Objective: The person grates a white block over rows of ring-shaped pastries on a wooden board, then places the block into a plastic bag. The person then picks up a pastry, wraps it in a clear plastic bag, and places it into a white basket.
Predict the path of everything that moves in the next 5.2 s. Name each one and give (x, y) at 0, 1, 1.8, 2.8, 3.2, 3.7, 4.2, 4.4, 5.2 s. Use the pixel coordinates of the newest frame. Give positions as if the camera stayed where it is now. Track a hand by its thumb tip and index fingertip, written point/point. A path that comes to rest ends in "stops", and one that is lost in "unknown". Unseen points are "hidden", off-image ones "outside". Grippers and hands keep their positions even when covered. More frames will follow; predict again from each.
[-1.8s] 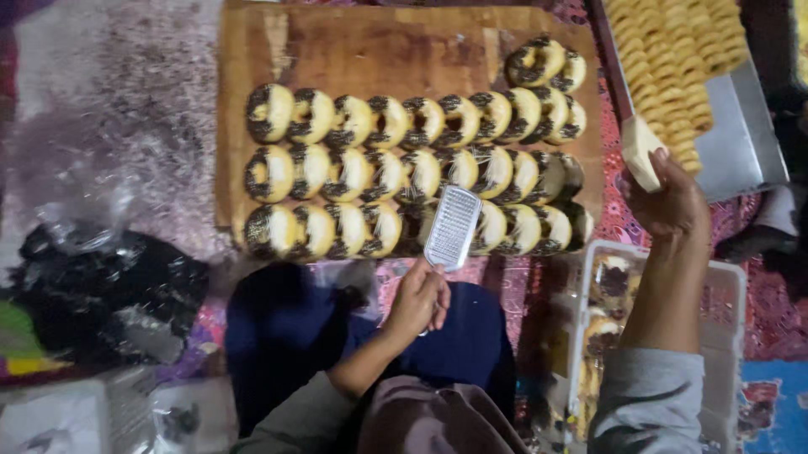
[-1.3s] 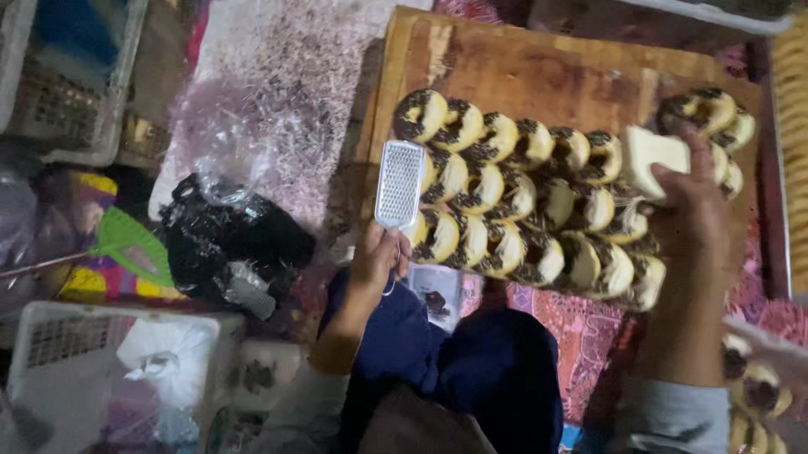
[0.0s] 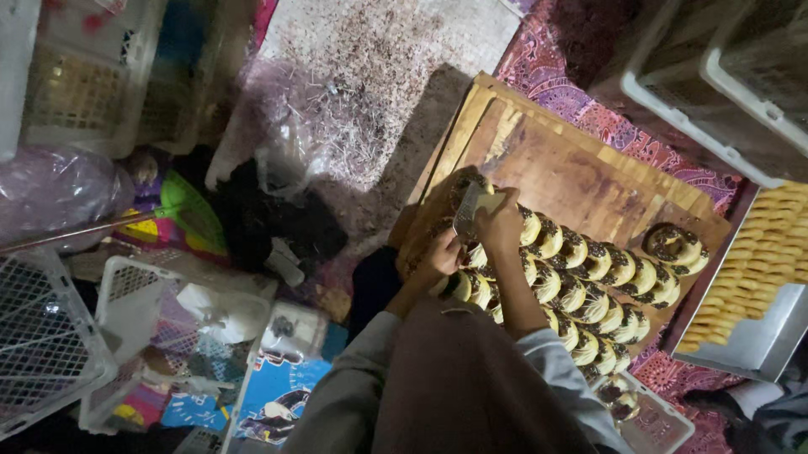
small metal hand grater: (468, 209) (496, 227) (478, 252) (523, 227) (511, 237) (538, 250) (544, 248) (539, 251) (567, 257)
white block of cheese: (490, 203) (521, 229) (545, 219) (547, 221) (542, 213) (577, 242) (567, 235) (563, 230) (592, 255)
left hand: (467, 232)/(479, 214) (488, 253)/(494, 252) (464, 283)/(471, 278) (517, 250)/(527, 247) (508, 261)/(509, 265) (528, 275)/(529, 280) (535, 273)/(543, 272) (532, 276)/(538, 275) (560, 280)/(562, 282)
right hand: (483, 206)/(505, 189) (515, 228)/(538, 213) (540, 213)/(558, 203) (542, 223)/(562, 207) (539, 212)/(559, 195) (572, 242)/(597, 228) (562, 237)/(581, 222) (560, 231)/(580, 217) (586, 255)/(611, 240)

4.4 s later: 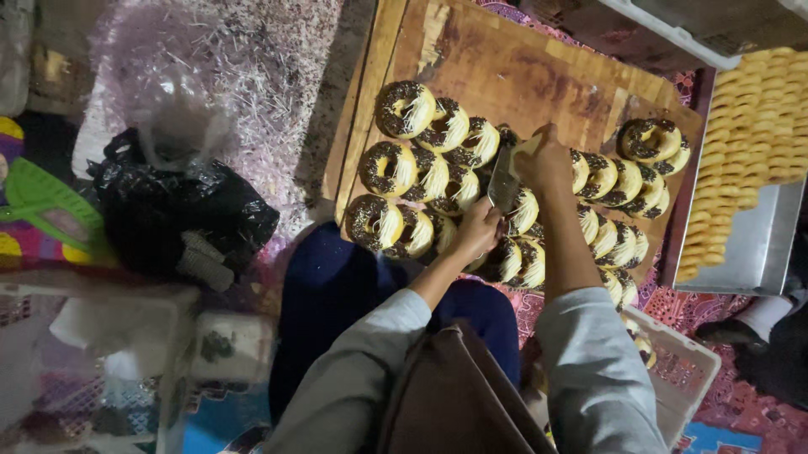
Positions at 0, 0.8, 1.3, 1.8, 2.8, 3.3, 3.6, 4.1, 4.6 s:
small metal hand grater: (504, 178) (537, 181) (532, 195) (560, 196) (553, 218) (587, 195) (576, 202) (578, 227) (604, 195)
white block of cheese: (525, 153) (563, 172) (553, 163) (597, 181) (616, 184) (610, 179) (600, 176) (654, 191) (638, 185)
left hand: (503, 210)/(509, 207) (535, 210)/(538, 212) (527, 228)/(531, 229) (554, 226)/(556, 231) (545, 249)/(548, 252) (579, 225)/(586, 224) (571, 235)/(576, 231) (567, 254)/(567, 262) (600, 223)/(601, 232)
right hand: (522, 154)/(541, 133) (557, 173)/(581, 150) (553, 164)/(570, 145) (593, 182)/(614, 159) (613, 185)/(638, 161) (606, 186)/(627, 163) (596, 178)/(617, 164) (647, 192)/(675, 171) (632, 188)/(652, 160)

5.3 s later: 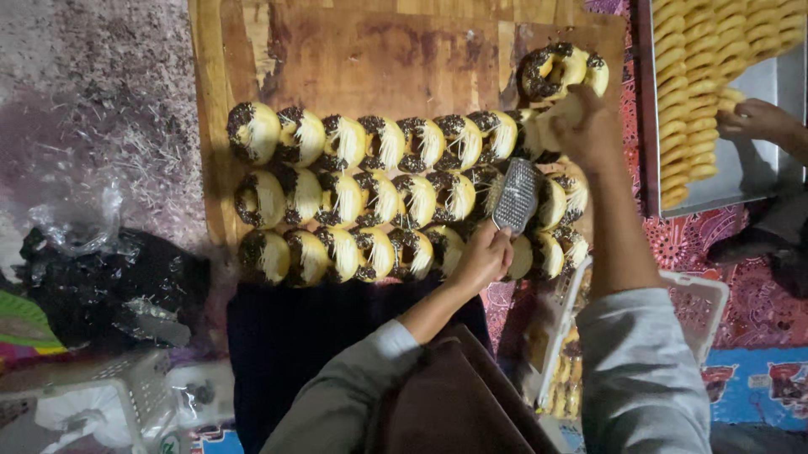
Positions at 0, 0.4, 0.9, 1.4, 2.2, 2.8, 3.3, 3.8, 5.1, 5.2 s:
small metal hand grater: (515, 197) (525, 161) (525, 153) (516, 192) (550, 153) (546, 194) (576, 153) (571, 163) (554, 100) (553, 101)
white block of cheese: (558, 122) (582, 131) (543, 125) (577, 129) (574, 127) (605, 132) (601, 140) (593, 129) (579, 65) (577, 65)
left hand: (509, 231)/(513, 236) (520, 198)/(522, 203) (529, 188)/(532, 192) (509, 229)/(512, 235) (551, 189)/(556, 191) (541, 231)/(542, 237) (578, 185)/(583, 186) (573, 194)/(575, 195) (561, 135)/(565, 130) (560, 139)/(563, 133)
right hand: (553, 121)/(572, 84) (577, 134)/(602, 99) (542, 132)/(558, 101) (573, 129)/(595, 100) (569, 134)/(590, 106) (600, 131)/(624, 104) (597, 143)/(614, 117) (585, 132)/(603, 112) (574, 70)/(589, 42) (574, 72)/(585, 45)

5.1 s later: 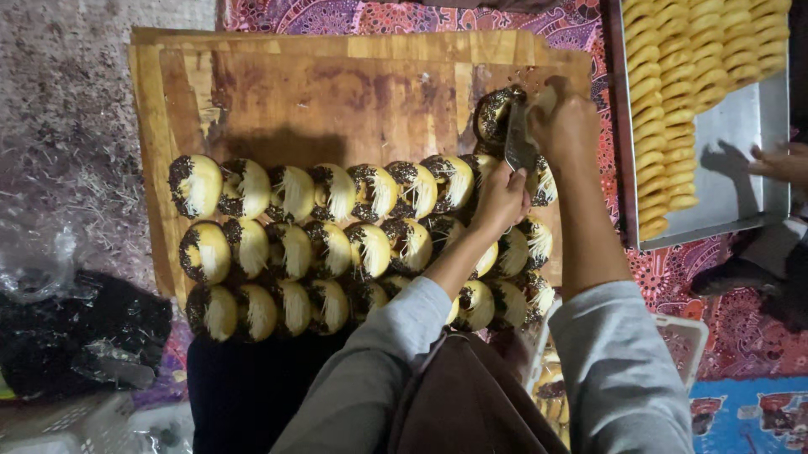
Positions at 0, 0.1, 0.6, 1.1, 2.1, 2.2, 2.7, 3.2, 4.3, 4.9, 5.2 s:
small metal hand grater: (519, 136) (517, 138) (521, 168) (550, 141) (518, 193) (490, 185) (447, 148) (425, 142) (544, 187) (527, 221) (554, 160)
white block of cheese: (542, 103) (541, 102) (574, 108) (577, 126) (576, 124) (581, 128) (573, 128) (622, 136) (566, 165) (564, 164) (605, 133)
left hand: (527, 173)/(532, 167) (525, 177)/(529, 170) (519, 207)/(520, 212) (550, 176)/(553, 176) (504, 242)/(513, 231) (484, 229)/(494, 224) (446, 190)/(453, 195) (426, 194)/(442, 195) (545, 220)/(546, 223) (525, 258)/(530, 255) (552, 197)/(554, 196)
right hand: (536, 108)/(550, 80) (538, 109)/(548, 82) (570, 106)/(590, 78) (570, 126)/(592, 102) (573, 114)/(591, 102) (582, 116)/(591, 109) (570, 124)/(591, 107) (634, 128)/(644, 121) (557, 169)/(578, 145) (562, 162)/(582, 141) (597, 135)/(620, 113)

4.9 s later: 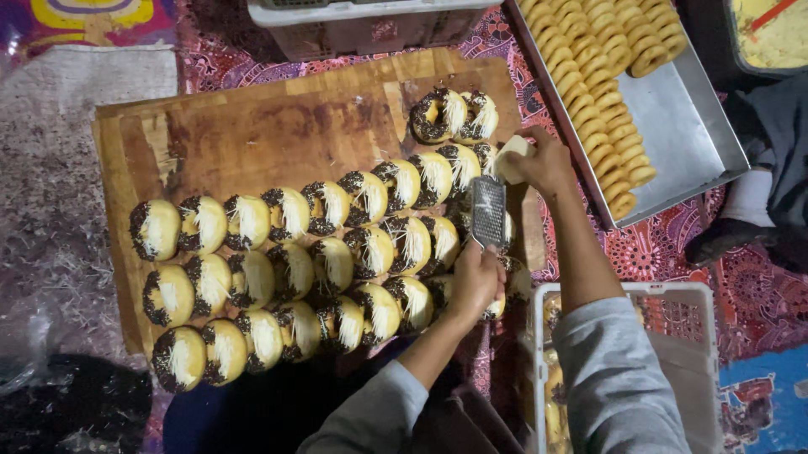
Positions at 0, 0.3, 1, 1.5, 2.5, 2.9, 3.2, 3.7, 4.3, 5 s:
small metal hand grater: (487, 212) (496, 151) (491, 140) (410, 237) (84, 412) stops
white block of cheese: (513, 158) (536, 118) (500, 102) (535, 86) (222, 403) (215, 368) outside outside outside outside
left hand: (495, 249)/(500, 246) (506, 186)/(508, 185) (506, 169)/(507, 167) (406, 291)/(414, 299) outside outside outside outside outside outside
right hand: (509, 155)/(522, 133) (529, 120)/(544, 98) (494, 107)/(503, 84) (540, 70)/(545, 60) (181, 405)/(184, 416) (176, 373)/(182, 359) outside outside outside outside

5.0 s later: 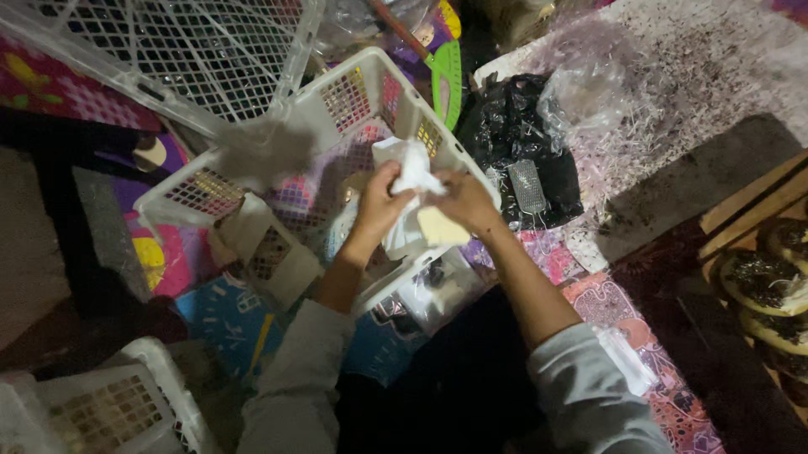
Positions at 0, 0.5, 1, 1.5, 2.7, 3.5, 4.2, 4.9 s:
white block of cheese: (442, 227) (442, 231) (512, 210) (551, 188) hidden hidden hidden hidden
white plastic bag: (408, 189) (430, 188) (424, 189) (427, 186) (403, 207) (333, 182) (677, 352) outside
left hand: (415, 191)/(411, 176) (415, 183)/(407, 174) (367, 177)/(364, 171) (412, 265)/(410, 260) (384, 355)/(392, 346) (404, 209)/(381, 170) (648, 268)/(661, 257) (562, 379)/(569, 375)
right hand: (428, 198)/(434, 182) (440, 187)/(443, 163) (498, 172)/(500, 168) (592, 144)/(540, 160) (474, 244)/(489, 139) (216, 376)/(181, 328) outside/(782, 431) (588, 424)/(594, 403)

